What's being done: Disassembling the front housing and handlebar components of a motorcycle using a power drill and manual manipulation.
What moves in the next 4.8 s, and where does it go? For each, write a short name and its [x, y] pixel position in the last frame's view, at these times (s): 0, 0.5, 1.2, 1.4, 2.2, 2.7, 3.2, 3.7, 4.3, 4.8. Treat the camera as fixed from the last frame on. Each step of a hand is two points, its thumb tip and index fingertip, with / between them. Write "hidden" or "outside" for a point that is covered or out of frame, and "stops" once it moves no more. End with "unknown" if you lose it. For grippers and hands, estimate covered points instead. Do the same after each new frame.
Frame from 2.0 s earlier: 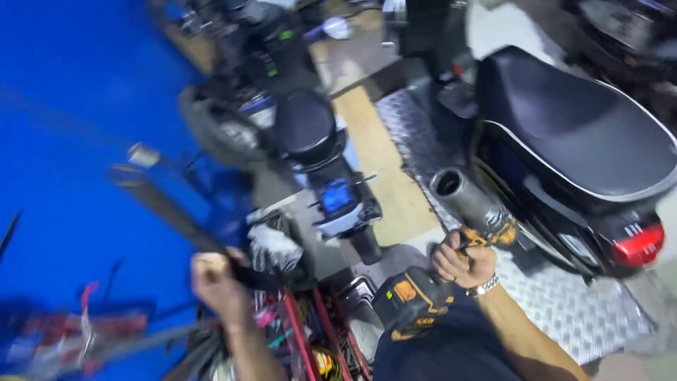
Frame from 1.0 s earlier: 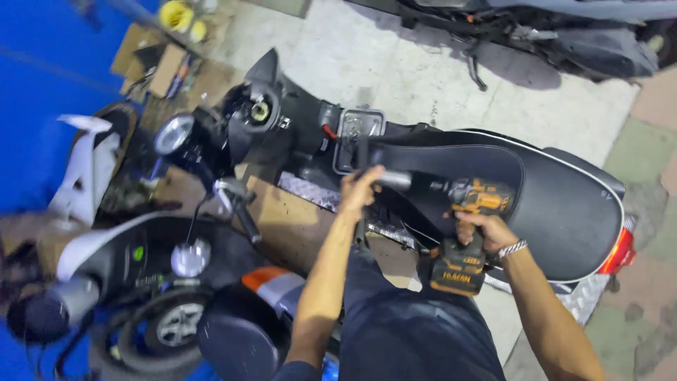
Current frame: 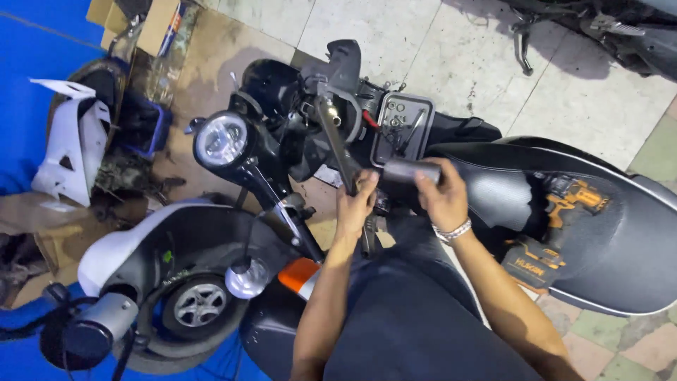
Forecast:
large adjustable wrench: [347, 175] [489, 173] [510, 171] stops
deep steel socket: [411, 173] [521, 209] [483, 194] [486, 187] [489, 173] [490, 170] [492, 170] [486, 170] [386, 141] [369, 139]
brass-colored steering nut: hidden hidden hidden hidden [369, 129] [334, 118] [339, 119] [335, 120] hidden hidden
left hand: [379, 171]/[372, 182] [485, 190]/[480, 173] [404, 119]/[397, 116] [401, 120]/[395, 108] [377, 139]/[370, 127] [333, 127]/[342, 111] [331, 131]/[344, 113] [331, 129]/[338, 114] [335, 128]/[339, 114] [338, 129]/[336, 114]
right hand: [419, 173]/[421, 162] [544, 219]/[529, 225] [489, 198]/[491, 200] [494, 189]/[492, 195] [498, 174]/[498, 177] [500, 172]/[501, 183] [503, 171]/[501, 178] [501, 170]/[497, 182] [385, 144]/[397, 137] [369, 143]/[382, 135]

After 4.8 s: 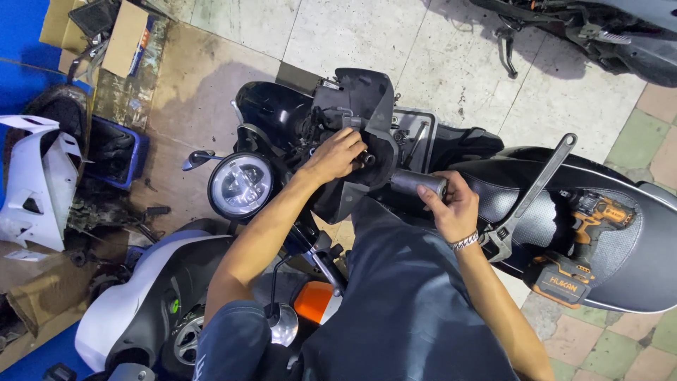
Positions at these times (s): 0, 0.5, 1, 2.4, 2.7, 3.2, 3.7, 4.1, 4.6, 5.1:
deep steel socket: [418, 184] [410, 186] [407, 179] [367, 160] [372, 159] [374, 156] [370, 157] [373, 158] [370, 158] [365, 156]
left hand: [365, 163]/[363, 149] [360, 164]/[361, 152] [354, 163]/[376, 146] [357, 171]/[353, 144] [365, 176]/[363, 142] [371, 162]/[364, 142] [367, 167]/[363, 143] [369, 167]/[364, 142] [361, 169]/[365, 135] [361, 174]/[366, 136]
right hand: [419, 189]/[431, 179] [411, 190]/[423, 182] [408, 188]/[421, 174] [366, 179]/[383, 150] [363, 173]/[398, 166] [361, 169]/[395, 162] [367, 179]/[386, 147] [367, 175]/[390, 142] [383, 180]/[378, 150] [376, 176]/[371, 149]

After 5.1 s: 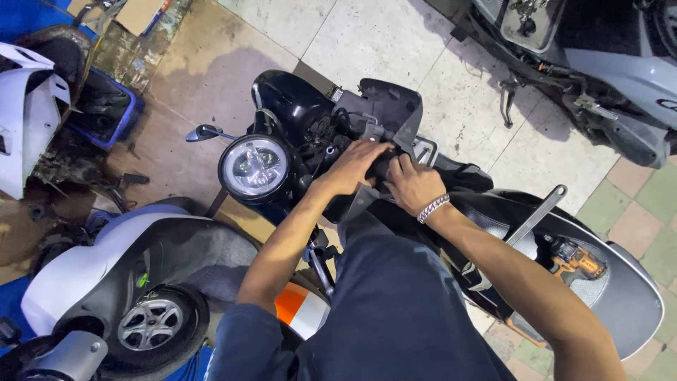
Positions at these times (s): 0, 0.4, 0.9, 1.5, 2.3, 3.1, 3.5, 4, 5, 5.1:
left hand: [374, 182]/[389, 147] [371, 179]/[386, 142] [375, 184]/[389, 146] [375, 179]/[387, 149] [374, 179]/[383, 151] [374, 177]/[387, 150] [372, 170]/[390, 149] [377, 175]/[393, 151] stops
right hand: [390, 186]/[394, 160] [392, 188]/[398, 161] [383, 182]/[401, 167] [381, 181]/[404, 163] [379, 180]/[391, 155] [373, 174]/[389, 152] [379, 161]/[397, 169] [377, 168]/[395, 159] [388, 157]/[400, 170] [387, 154]/[398, 173]

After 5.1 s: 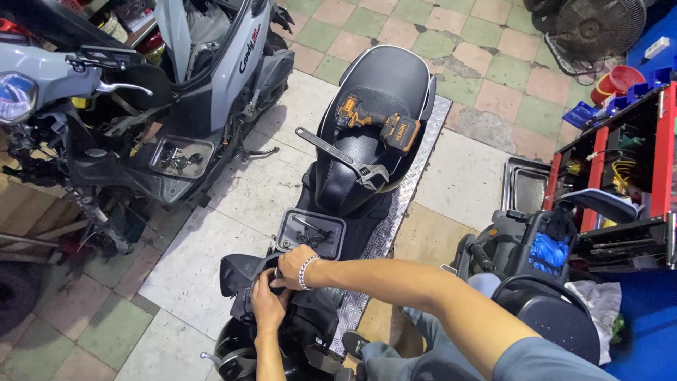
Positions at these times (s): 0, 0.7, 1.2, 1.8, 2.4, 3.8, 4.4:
right hand: [270, 285]/[290, 269] [277, 286]/[284, 266] [269, 281]/[291, 273] [272, 285]/[289, 265] [285, 282]/[277, 262] [286, 287]/[273, 265] [287, 283]/[280, 264]

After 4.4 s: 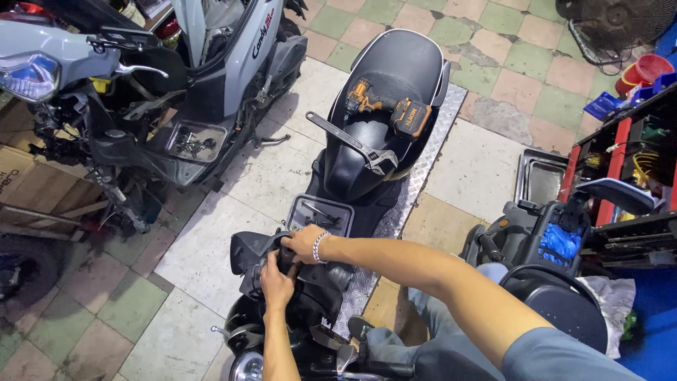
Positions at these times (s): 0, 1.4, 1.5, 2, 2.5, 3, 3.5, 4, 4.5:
deep steel socket: [286, 259] hidden hidden hidden hidden [344, 241] [365, 324] outside outside
left hand: [298, 263]/[280, 252] [293, 273]/[281, 256] [293, 272]/[281, 256] [298, 271]/[286, 258] [286, 281]/[266, 270] [309, 312]/[304, 309] [294, 365]/[290, 359] outside outside
right hand: [294, 261]/[288, 243] [294, 261]/[285, 243] [292, 261]/[286, 243] [294, 262]/[293, 243] [287, 258]/[290, 239] [342, 223]/[352, 237] [355, 302]/[361, 330] [324, 361]/[323, 370] outside

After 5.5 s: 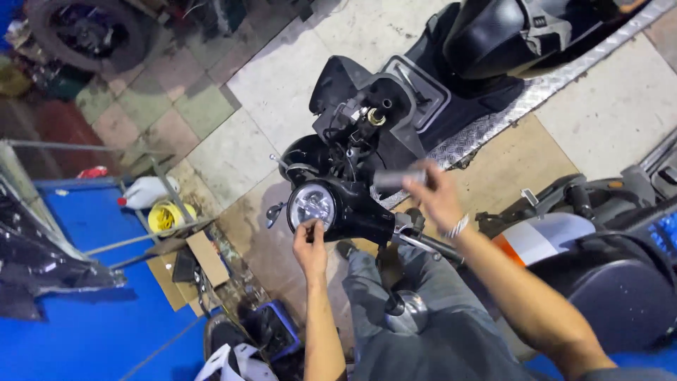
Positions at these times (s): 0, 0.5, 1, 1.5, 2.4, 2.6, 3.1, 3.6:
orange and black cordless impact drill: outside outside outside outside outside outside outside [546, 74]
large adjustable wrench: [537, 23] [537, 23] [537, 23] [537, 23] [561, 41] [594, 70] [518, 96] [382, 173]
deep steel socket: [400, 181] [386, 93] [373, 105] [382, 110] stops
left hand: [320, 223]/[317, 221] [322, 238]/[322, 234] [362, 205]/[361, 203] [437, 165]/[436, 164] [545, 95]/[532, 54] [589, 100]/[567, 95] [543, 113]/[517, 122] [383, 178]/[379, 193]
right hand: [402, 179]/[410, 169] [382, 105]/[395, 85] [376, 113]/[391, 94] [431, 84]/[437, 70] [588, 62]/[597, 77] [624, 74]/[640, 84] outside [515, 84]/[527, 79]

